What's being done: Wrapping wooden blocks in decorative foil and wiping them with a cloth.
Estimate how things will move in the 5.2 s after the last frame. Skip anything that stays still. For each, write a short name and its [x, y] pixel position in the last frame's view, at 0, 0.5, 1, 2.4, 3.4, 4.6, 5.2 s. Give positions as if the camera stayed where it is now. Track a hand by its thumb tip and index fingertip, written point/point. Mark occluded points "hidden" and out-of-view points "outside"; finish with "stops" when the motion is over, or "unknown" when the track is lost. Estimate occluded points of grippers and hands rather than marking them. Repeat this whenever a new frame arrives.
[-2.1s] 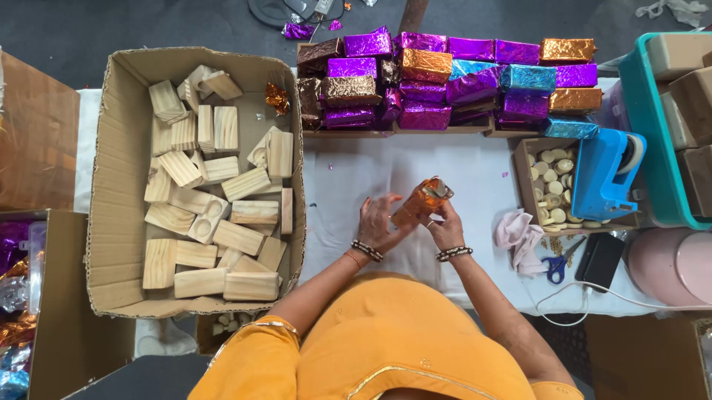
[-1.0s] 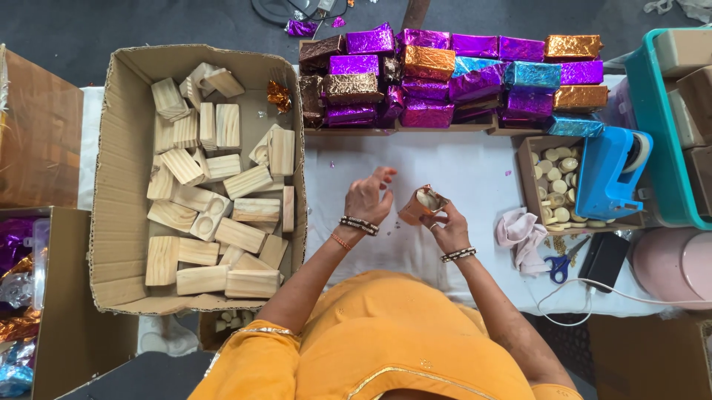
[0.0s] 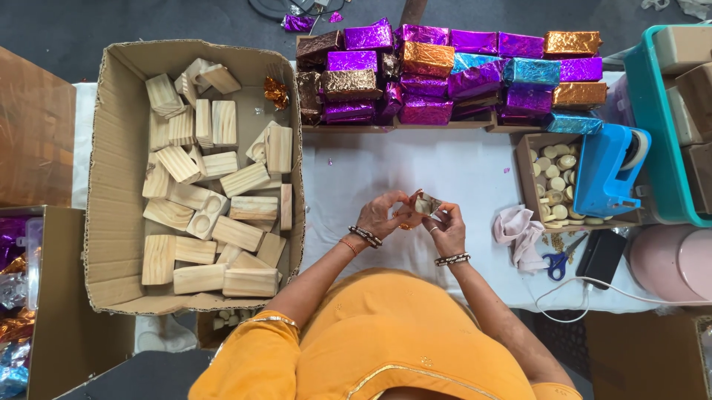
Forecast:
blue-handled scissors: [561, 259] [561, 259] [561, 259] [561, 259] [554, 255] [463, 236] [450, 228]
left hand: [410, 215]/[406, 202] [412, 219]/[411, 206] [414, 212]/[409, 204] [411, 214]/[407, 198] [420, 215]/[411, 192] [435, 208]/[432, 210] [442, 204]/[436, 209]
right hand: [425, 220]/[438, 209] [421, 221]/[424, 205] [421, 215]/[421, 206] [467, 221]/[467, 216] [540, 266]/[562, 266] [463, 254]/[468, 216] [454, 235]/[453, 220]

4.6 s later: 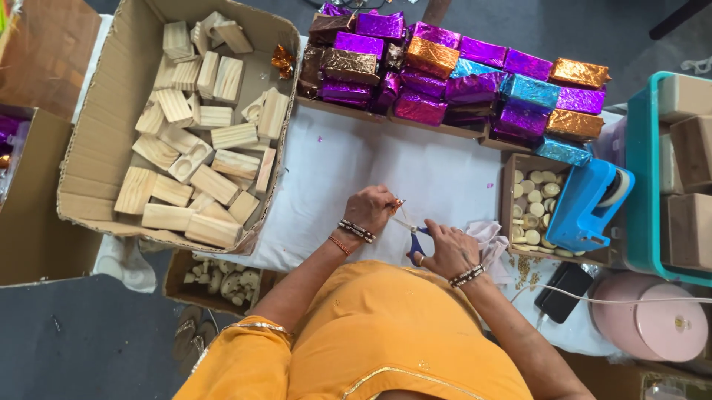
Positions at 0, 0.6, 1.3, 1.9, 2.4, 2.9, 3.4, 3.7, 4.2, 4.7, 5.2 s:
blue-handled scissors: [413, 234] [406, 226] [449, 220] stops
orange and silver foil scrap: hidden [410, 187] [307, 92] [307, 92] [307, 92] [307, 92] [307, 92] [307, 92] [307, 92] hidden hidden
left hand: [396, 204]/[393, 205] [404, 201]/[397, 205] [386, 215]/[377, 185] [390, 204]/[378, 190] [387, 204]/[386, 196] [389, 204]/[388, 193] [384, 204]/[384, 197] [387, 204]/[382, 197] [386, 210]/[383, 201] stops
right hand: [415, 257]/[430, 221] [413, 237]/[416, 222] [448, 241]/[470, 227] [403, 206]/[407, 197] [401, 205]/[402, 197] [400, 208]/[398, 197] [392, 213]/[393, 201] [394, 204]/[396, 199] [398, 209]/[390, 203] [400, 208]/[393, 201] [404, 213]/[399, 205]

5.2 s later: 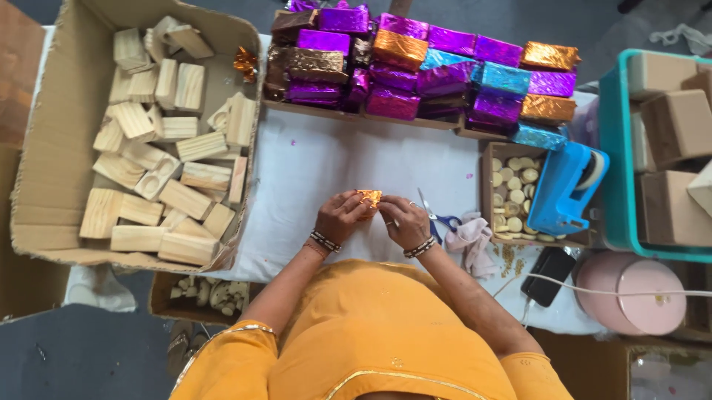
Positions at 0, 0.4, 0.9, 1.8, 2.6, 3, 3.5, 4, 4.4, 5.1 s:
right hand: [386, 211]/[379, 204] [562, 219]/[564, 214] [572, 208]/[577, 212] [583, 207]/[584, 209] [568, 230]/[572, 231] [568, 229]/[569, 230] [565, 231]/[568, 230] [600, 234]/[576, 230] [594, 214]/[595, 221] [573, 229]/[579, 228]

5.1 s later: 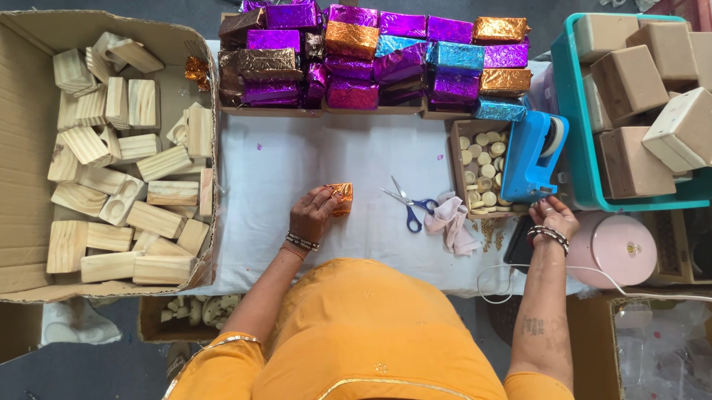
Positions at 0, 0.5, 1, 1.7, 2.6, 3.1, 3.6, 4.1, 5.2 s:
wooden block in orange foil: [340, 197] [340, 197] [339, 197] [345, 193] [345, 189] [345, 189] [345, 191] [337, 186] [359, 210]
left hand: [331, 204]/[335, 198] [330, 204]/[336, 197] [328, 203]/[335, 197] [343, 201]/[343, 195] [342, 201]/[337, 198] [339, 199]/[339, 187] [342, 200]/[339, 190] [323, 184]/[312, 174] [351, 200]/[352, 198]
right hand: [544, 199]/[549, 198] [539, 199]/[542, 197] [543, 196]/[546, 199] [426, 197]/[425, 189] [351, 192]/[353, 193] [349, 192]/[360, 192] [355, 196]/[365, 196] [383, 202]/[383, 206] [357, 219]/[360, 197]

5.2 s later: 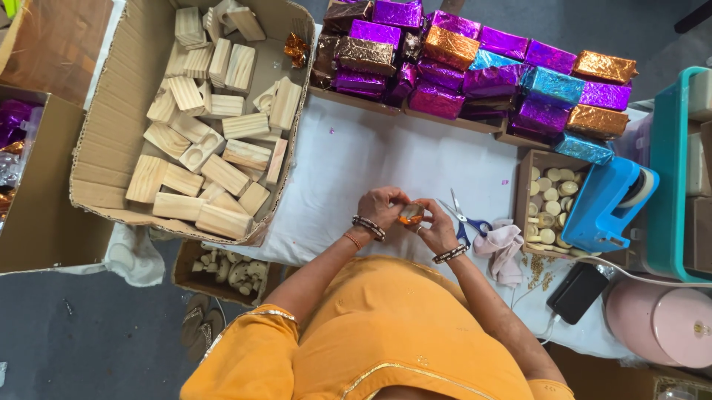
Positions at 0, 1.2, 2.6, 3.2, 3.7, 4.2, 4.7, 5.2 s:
left hand: [406, 202]/[407, 201] [407, 205]/[399, 187] [421, 223]/[416, 205] [424, 210]/[420, 192] [399, 206]/[396, 199] [409, 211]/[409, 204] [407, 212]/[407, 182] [410, 213]/[408, 208]
right hand: [406, 223]/[414, 202] [408, 216]/[415, 194] [415, 220]/[417, 194] [416, 219]/[418, 194] [424, 218]/[432, 202] [421, 214]/[421, 203] [418, 211]/[420, 192] [417, 211]/[417, 201]

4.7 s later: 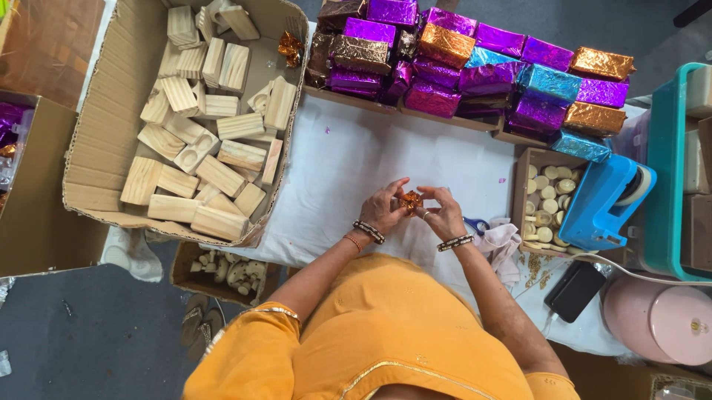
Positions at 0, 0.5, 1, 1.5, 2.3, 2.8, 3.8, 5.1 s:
left hand: [406, 210]/[406, 179] [409, 211]/[407, 206] [408, 210]/[406, 206] [408, 209]/[406, 206] [406, 210]/[410, 201] [402, 209]/[408, 203] stops
right hand: [417, 209]/[420, 190] [417, 209]/[417, 199] [417, 208]/[418, 201] [419, 213]/[418, 207] [420, 210]/[414, 202] [449, 216]/[449, 214] [625, 229]/[626, 233] [619, 238]/[630, 237]

